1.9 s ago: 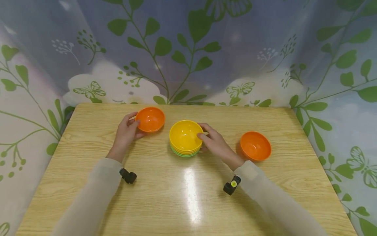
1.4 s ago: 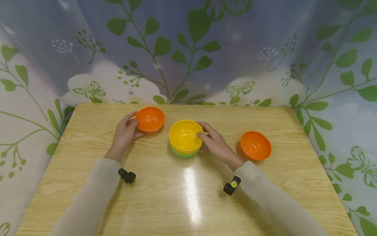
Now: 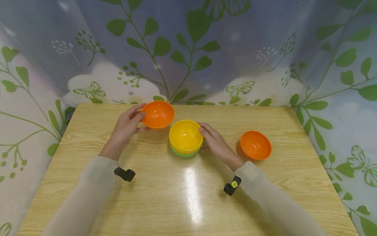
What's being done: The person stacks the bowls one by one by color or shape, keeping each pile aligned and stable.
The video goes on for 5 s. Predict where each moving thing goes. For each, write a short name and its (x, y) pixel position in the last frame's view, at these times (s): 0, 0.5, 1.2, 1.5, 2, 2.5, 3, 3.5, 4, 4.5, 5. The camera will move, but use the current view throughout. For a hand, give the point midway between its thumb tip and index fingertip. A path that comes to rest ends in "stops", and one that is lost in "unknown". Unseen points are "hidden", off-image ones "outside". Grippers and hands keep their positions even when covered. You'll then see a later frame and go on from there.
orange plastic bowl: (157, 115) (161, 115) (166, 116) (170, 119) (175, 121) (178, 126) (180, 128) (184, 131) (185, 132) stops
left hand: (149, 109) (151, 109) (156, 109) (160, 111) (165, 113) (169, 116) (171, 117) (175, 121) stops

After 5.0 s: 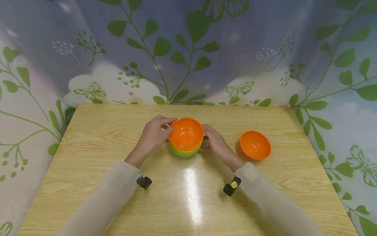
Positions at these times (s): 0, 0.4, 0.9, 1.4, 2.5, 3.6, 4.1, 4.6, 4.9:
right hand: (199, 126) (199, 126) (201, 126) (206, 124) (232, 113) (250, 112) (255, 114) (258, 118) (258, 121)

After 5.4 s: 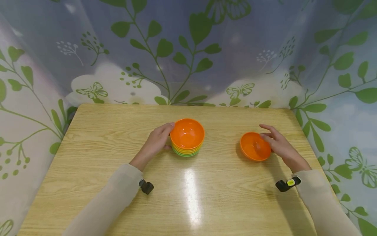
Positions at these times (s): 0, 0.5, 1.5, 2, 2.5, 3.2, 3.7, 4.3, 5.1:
orange plastic bowl: (256, 146) (255, 146) (249, 137) (244, 131) (239, 127) (234, 121) (226, 117) (220, 116) (211, 116)
right hand: (257, 128) (254, 132) (253, 128) (250, 122) (245, 119) (240, 113) (232, 109) (227, 107) (218, 107)

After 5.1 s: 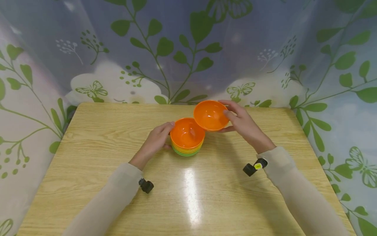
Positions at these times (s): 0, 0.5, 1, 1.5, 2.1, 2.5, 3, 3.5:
orange plastic bowl: (211, 115) (206, 117) (201, 119) (198, 120) (196, 123) (194, 125) (190, 128) (189, 130)
right hand: (219, 107) (213, 108) (208, 109) (205, 110) (202, 112) (201, 114) (198, 117) (197, 119)

